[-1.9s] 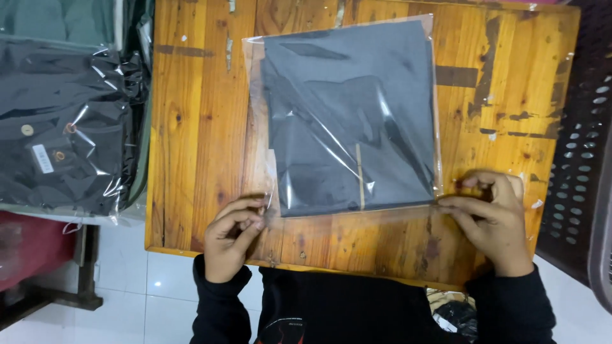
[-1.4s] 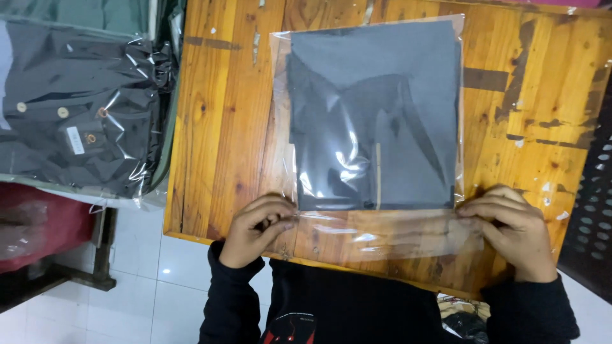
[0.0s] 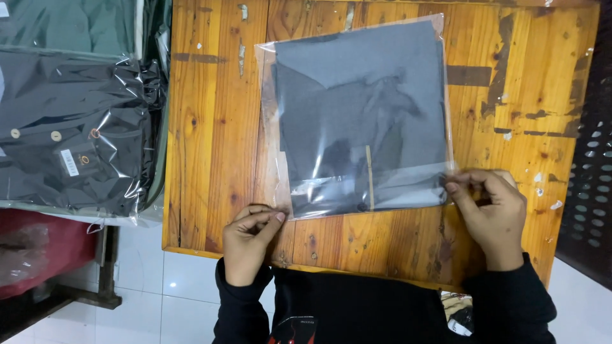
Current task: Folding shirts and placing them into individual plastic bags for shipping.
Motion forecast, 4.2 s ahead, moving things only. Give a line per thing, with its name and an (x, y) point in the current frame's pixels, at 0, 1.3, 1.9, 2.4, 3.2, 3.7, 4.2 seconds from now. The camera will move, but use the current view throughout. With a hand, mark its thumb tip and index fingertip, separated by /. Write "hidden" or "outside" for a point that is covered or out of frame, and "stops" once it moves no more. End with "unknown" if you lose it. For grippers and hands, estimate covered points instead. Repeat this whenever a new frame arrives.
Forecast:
gray shirt with tan trim in plastic bag: (361, 118) (365, 114) (367, 121) (362, 145) (366, 155) (366, 143) (372, 140)
left hand: (284, 217)/(283, 213) (349, 206)/(344, 163) (299, 191)/(273, 150) (301, 196)/(293, 160) (302, 163)/(262, 122) (334, 130)/(309, 84) (334, 94)/(315, 50)
right hand: (450, 184)/(458, 179) (398, 183)/(402, 143) (386, 206)/(400, 161) (377, 215)/(360, 191) (457, 149)/(510, 99) (396, 117)/(438, 67) (407, 77)/(438, 38)

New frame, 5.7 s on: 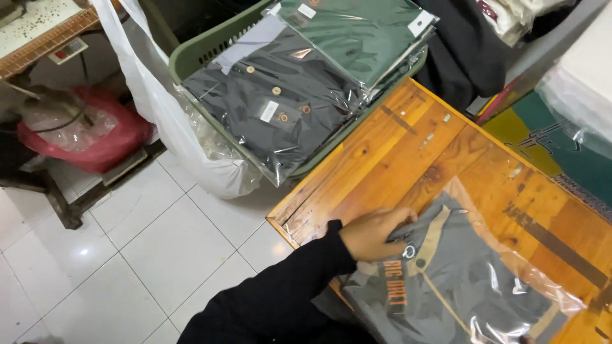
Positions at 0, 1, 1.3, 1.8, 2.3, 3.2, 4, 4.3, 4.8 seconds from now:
gray shirt with tan trim in plastic bag: (464, 282) (295, 95) (289, 103) (279, 103) (284, 98) (279, 113) (288, 98) (288, 99) (277, 94)
left hand: (400, 242)/(411, 222) (238, 64)/(229, 49) (236, 61)/(230, 44) (239, 73)/(227, 51) (289, 25)/(279, 5) (282, 38)/(276, 29) (244, 78)/(221, 58) (247, 84)/(220, 63) (286, 179)/(279, 176)

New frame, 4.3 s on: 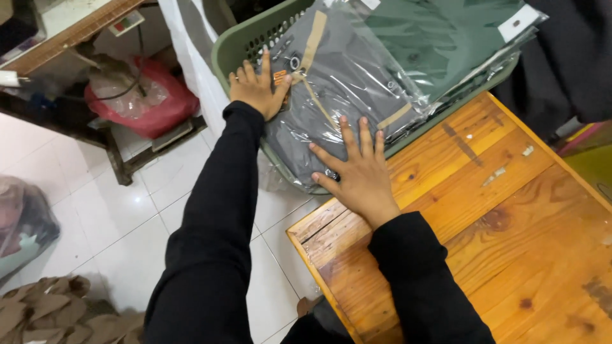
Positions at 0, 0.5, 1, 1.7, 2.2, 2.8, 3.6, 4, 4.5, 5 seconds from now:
gray shirt with tan trim in plastic bag: (335, 96) (324, 92) (344, 107) stops
left hand: (290, 79)/(265, 52) (314, 195)/(308, 191) (352, 226)/(339, 217) (523, 197)/(536, 153) (511, 195)/(525, 154) (502, 193)/(513, 152) outside outside outside outside
right hand: (313, 176)/(311, 144) (323, 182)/(323, 174) (383, 240)/(392, 207) outside outside outside outside outside outside outside

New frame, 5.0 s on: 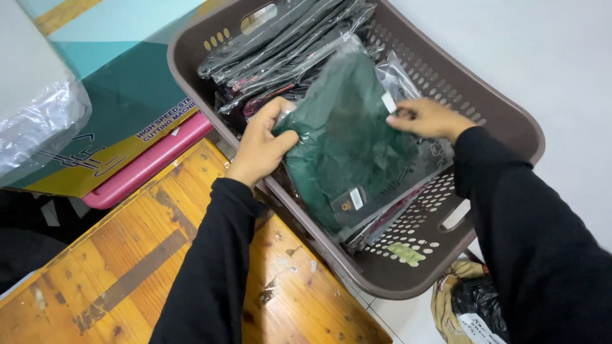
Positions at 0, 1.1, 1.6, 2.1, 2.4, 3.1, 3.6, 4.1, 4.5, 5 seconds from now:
folded dark green shirt: (349, 143) outside outside outside outside outside outside outside outside (196, 299)
clear plastic bag with size sticker: (349, 143) (168, 329) outside outside outside outside outside outside outside outside
left hand: (294, 138)/(303, 117) outside outside outside outside outside outside outside outside outside
right hand: (387, 119)/(394, 105) (242, 273)/(224, 290) (167, 303)/(146, 299) outside (243, 236)/(248, 238) outside (195, 330)/(161, 309) (179, 302)/(182, 288) (154, 330)/(158, 323) (230, 218)/(235, 204)

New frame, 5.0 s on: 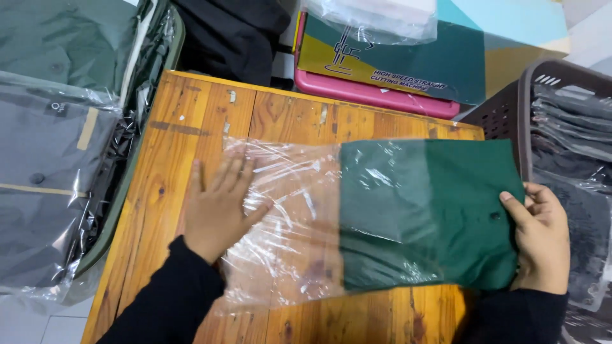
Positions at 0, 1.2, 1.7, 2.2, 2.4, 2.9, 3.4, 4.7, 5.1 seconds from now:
folded dark green shirt: (430, 215) (439, 239) (349, 221) stops
clear plastic bag with size sticker: (325, 220) (255, 184) (273, 178) (269, 183) (248, 179) (240, 220) (30, 337) hidden hidden
left hand: (276, 205)/(256, 155) (161, 160)/(163, 156) (241, 207)/(239, 150) (253, 181)/(242, 146) (234, 176)/(242, 149) (237, 231)/(250, 210) (37, 340)/outside (18, 267)/(6, 262) outside
right hand: (504, 193)/(517, 189) (476, 269)/(547, 246) (289, 188)/(280, 144) (271, 201)/(270, 179) (258, 211)/(267, 177) (258, 225)/(270, 228) outside/(164, 329) outside/(145, 336) outside/(210, 330)

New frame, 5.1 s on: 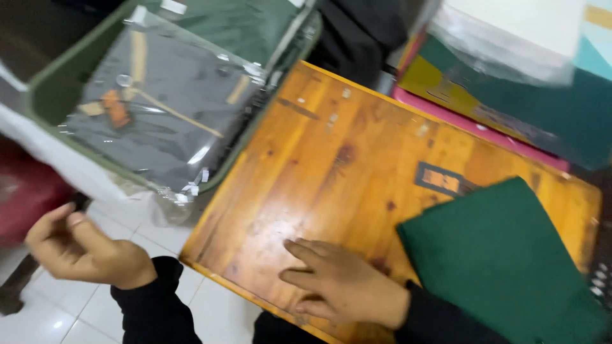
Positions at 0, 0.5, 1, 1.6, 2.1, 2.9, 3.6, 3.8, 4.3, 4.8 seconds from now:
folded dark green shirt: (497, 263) (506, 283) (491, 285) (533, 227) (438, 225) (427, 224) (431, 220) (432, 220) (438, 218) (435, 225)
dark cardboard hang tag: (440, 179) (440, 179) (440, 179) (440, 179) (440, 179) (431, 192) (431, 214) (437, 216) stops
left hand: (80, 216)/(77, 212) (453, 233)/(438, 210) (452, 238)/(444, 224) (422, 178)/(433, 167) (341, 191)/(369, 195) (372, 209)/(380, 189) (374, 210)/(384, 188) (375, 208)/(384, 187) (383, 213)/(397, 180) (401, 240)/(409, 191)
right hand: (297, 305)/(286, 273) (560, 310)/(601, 287) (532, 305)/(580, 272) outside (448, 307)/(452, 286) (450, 199)/(449, 202) (440, 234)/(446, 222) (445, 233)/(446, 221) (456, 234)/(466, 208) (474, 220)/(479, 188)

